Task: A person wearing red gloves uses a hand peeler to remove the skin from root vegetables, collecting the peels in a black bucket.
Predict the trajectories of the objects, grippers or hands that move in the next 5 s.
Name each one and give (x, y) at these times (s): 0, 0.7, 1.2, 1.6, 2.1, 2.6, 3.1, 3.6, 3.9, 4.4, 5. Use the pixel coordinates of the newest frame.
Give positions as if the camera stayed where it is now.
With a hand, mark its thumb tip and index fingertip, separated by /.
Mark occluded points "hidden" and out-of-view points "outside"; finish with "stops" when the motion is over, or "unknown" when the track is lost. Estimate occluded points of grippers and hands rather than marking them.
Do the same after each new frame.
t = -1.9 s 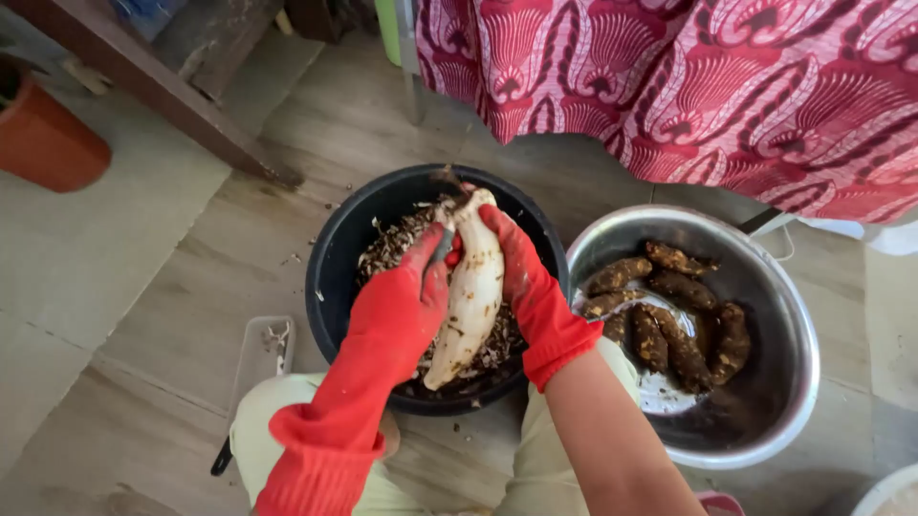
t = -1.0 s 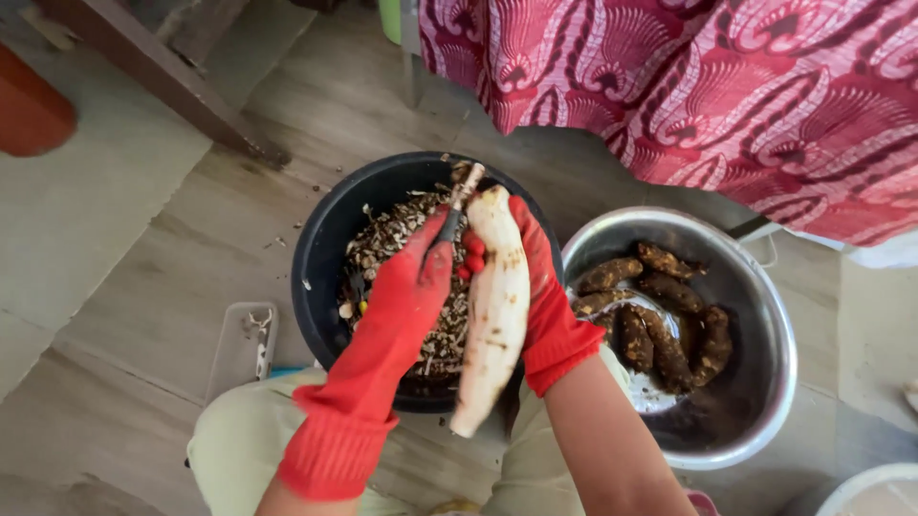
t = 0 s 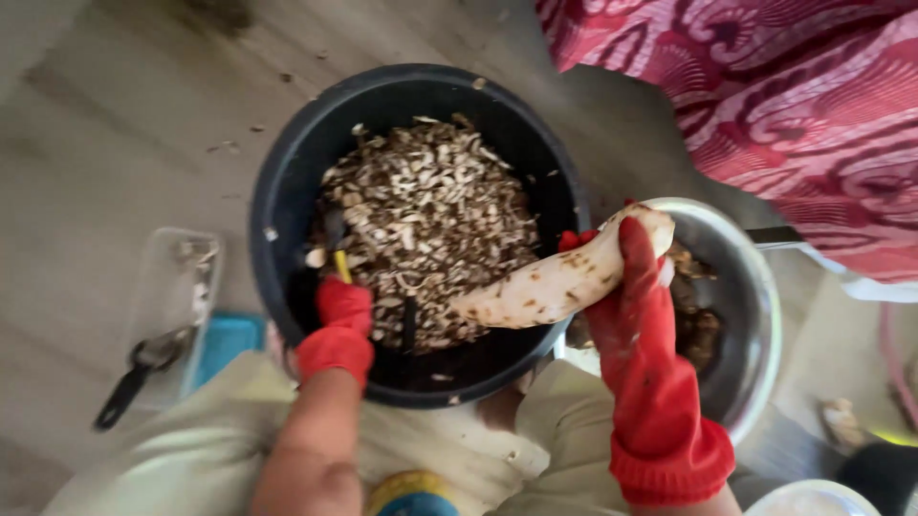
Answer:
long peeled cassava root: (562, 281) (552, 260) (489, 250) (514, 311) (592, 268) (629, 239) (637, 241) (613, 245) (602, 234) (600, 224) (608, 214)
yellow-handled peeler: (339, 255) (379, 212) (305, 42) (472, 30) (591, 231) (615, 289) (597, 273) (565, 250) (566, 253) (577, 288) (582, 276)
left hand: (396, 281)/(386, 281) (393, 232)/(386, 237) (399, 135)/(391, 76) (525, 170)/(547, 73) (531, 258)/(543, 213) (596, 302)/(578, 260) (569, 295)/(560, 264) (562, 278)/(541, 232) (596, 292)/(539, 236) (614, 318)/(563, 284) (590, 298)/(565, 254)
right hand: (641, 226)/(605, 237) (668, 249)/(631, 233) (679, 267)/(567, 233) (561, 305)/(461, 314) (659, 259)/(557, 256) (670, 263)/(615, 237) (661, 281)/(623, 225) (624, 309)/(651, 226) (622, 323)/(653, 215) (654, 234)/(576, 209) (654, 237)/(587, 201)

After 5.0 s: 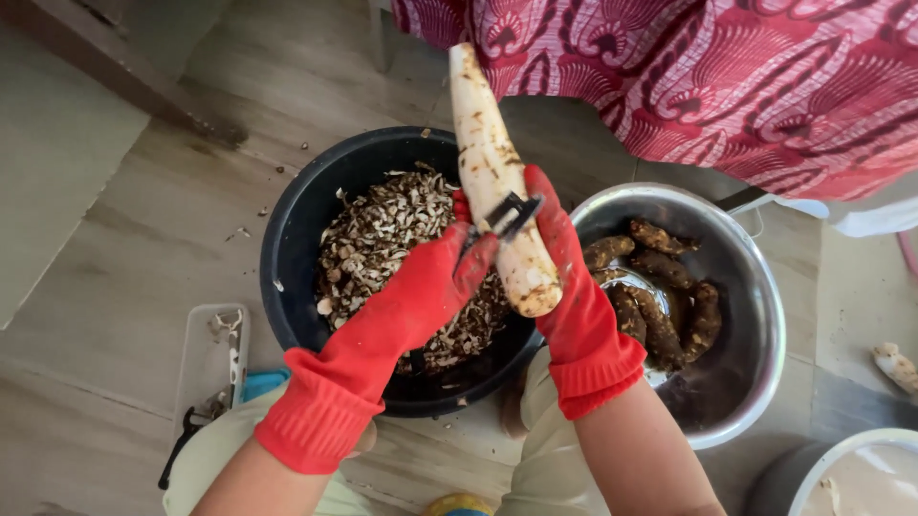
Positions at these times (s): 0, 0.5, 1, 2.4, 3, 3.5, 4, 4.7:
long peeled cassava root: (498, 183) (490, 186) (484, 199) (473, 215) (482, 229) (485, 231) (477, 228) (464, 243)
yellow-handled peeler: (488, 232) (477, 223) (466, 251) (438, 220) (462, 228) (451, 227) (456, 243) (428, 193)
left hand: (489, 242)/(481, 225) (488, 232)/(467, 215) (474, 260)/(456, 246) (417, 251)/(429, 214) (438, 257)/(438, 225) (433, 255)/(435, 219) (431, 268)/(441, 227) (413, 229)/(406, 199)
right hand: (533, 190)/(484, 179) (527, 176)/(471, 182) (522, 185)/(469, 195) (442, 231)/(465, 176) (448, 252)/(487, 183) (463, 256)/(489, 204) (443, 261)/(487, 178) (426, 262)/(472, 191)

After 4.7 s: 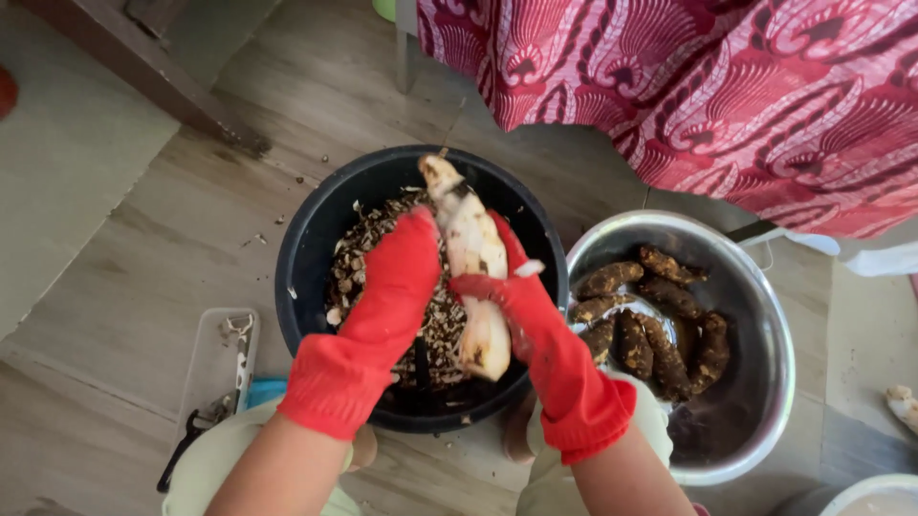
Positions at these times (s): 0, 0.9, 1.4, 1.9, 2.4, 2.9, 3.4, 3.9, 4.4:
long peeled cassava root: (476, 261) (467, 280) (476, 280) (488, 272) (486, 247) (475, 256) (470, 261) (473, 262) (462, 266)
yellow-handled peeler: (442, 211) (415, 187) (414, 195) (435, 212) (460, 266) (447, 221) (433, 212) (429, 205) (383, 184)
left hand: (425, 245)/(420, 215) (404, 210)/(391, 192) (397, 222)/(391, 210) (417, 240)/(415, 221) (443, 284)/(445, 255) (428, 245)/(426, 223) (415, 253)/(407, 228) (409, 221)/(401, 211) (376, 217)/(372, 208)
right hand: (439, 277)/(486, 211) (440, 304)/(469, 232) (444, 301)/(475, 231) (493, 279)/(480, 257) (464, 282)/(485, 231) (436, 297)/(484, 227) (449, 305)/(489, 230) (453, 305)/(489, 229) (465, 326)/(493, 239)

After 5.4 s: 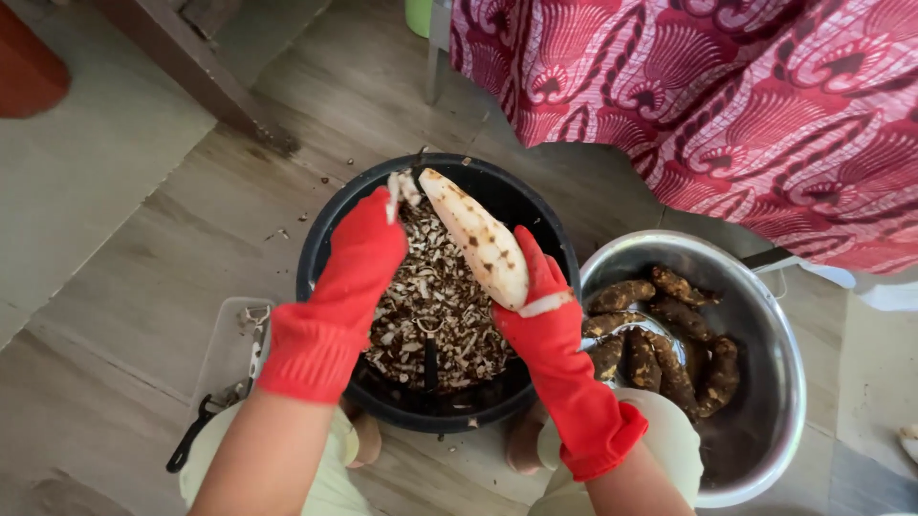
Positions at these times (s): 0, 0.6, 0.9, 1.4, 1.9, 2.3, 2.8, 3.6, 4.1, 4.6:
long peeled cassava root: (485, 249) (504, 233) (489, 234) (496, 239) (484, 247) (474, 239) (508, 253) (492, 252) (479, 251) (476, 256)
yellow-handled peeler: (402, 191) (494, 257) (476, 252) (484, 242) (427, 207) (440, 261) (483, 267) (468, 232) (443, 223) (444, 230)
left hand: (391, 228)/(388, 217) (476, 261)/(473, 247) (458, 270)/(452, 268) (467, 251)/(462, 246) (425, 213)/(402, 217) (445, 189)/(468, 220) (468, 277)/(471, 257) (459, 242)/(451, 233) (421, 251)/(421, 224) (415, 244)/(413, 247)
right hand: (504, 301)/(522, 228) (498, 300)/(525, 227) (500, 295)/(521, 229) (496, 294)/(520, 229) (486, 288)/(525, 233) (454, 297)/(493, 223) (474, 302)/(517, 232) (471, 311)/(517, 226) (491, 322)/(506, 236) (500, 318)/(508, 241)

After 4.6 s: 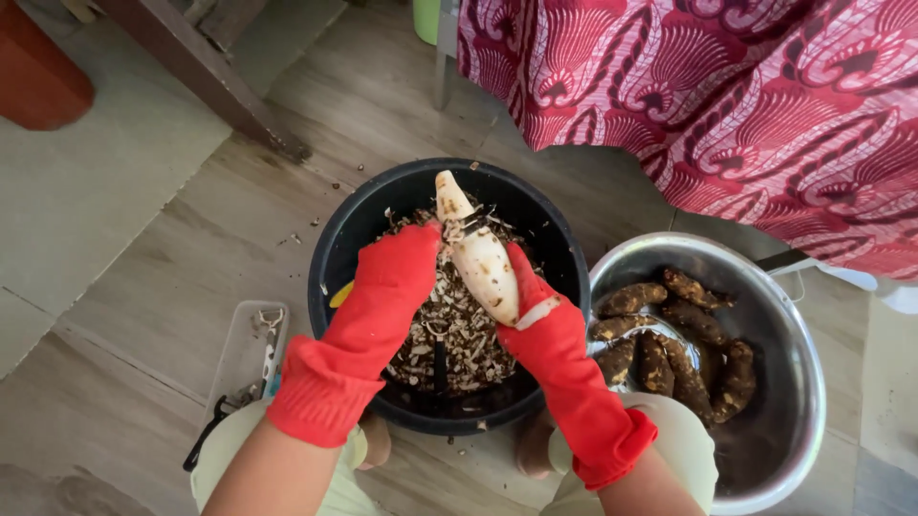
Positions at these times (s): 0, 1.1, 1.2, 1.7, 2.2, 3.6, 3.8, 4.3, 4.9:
long peeled cassava root: (480, 258) (539, 219) (541, 217) (546, 225) (533, 243) (518, 213) (517, 213) (528, 219) (523, 207)
yellow-handled peeler: (449, 232) (504, 237) (508, 237) (515, 253) (517, 257) (512, 293) (518, 296) (498, 282) (517, 291)
left hand: (421, 246)/(418, 249) (516, 246)/(505, 235) (497, 234)/(496, 231) (504, 253)/(500, 244) (505, 254)/(507, 242) (545, 317)/(533, 262) (540, 269)/(542, 279) (535, 316)/(542, 251) (541, 316)/(535, 259)
right hand: (504, 319)/(511, 243) (583, 222)/(509, 238) (578, 224)/(514, 244) (580, 234)/(531, 242) (574, 236)/(539, 230) (546, 214)/(500, 230) (543, 213)/(499, 232) (561, 215)/(503, 216) (554, 229)/(511, 227)

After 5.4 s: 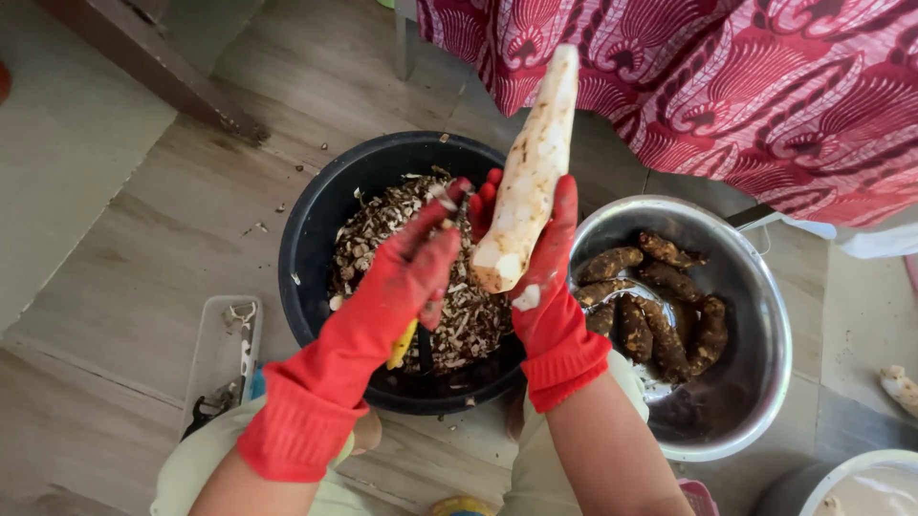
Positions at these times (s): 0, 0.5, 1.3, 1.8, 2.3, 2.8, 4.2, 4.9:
long peeled cassava root: (532, 175) (539, 181) (527, 216) (518, 219) (538, 207) (531, 166) outside hidden
yellow-handled peeler: (425, 280) (492, 249) (495, 230) (505, 225) (484, 225) (423, 222) (458, 239) (431, 225)
left hand: (456, 237)/(464, 194) (536, 286)/(522, 201) (536, 264)/(508, 187) (538, 247)/(520, 190) (503, 236)/(495, 200) (420, 240)/(414, 218) (469, 237)/(464, 235) (440, 230)/(430, 218)
right hand: (574, 184)/(505, 168) (573, 187)/(505, 149) (534, 197)/(498, 158) (555, 210)/(520, 182) (527, 197)/(525, 187) (471, 196)/(547, 181) (693, 484)/(718, 471) (597, 340)/(608, 339)

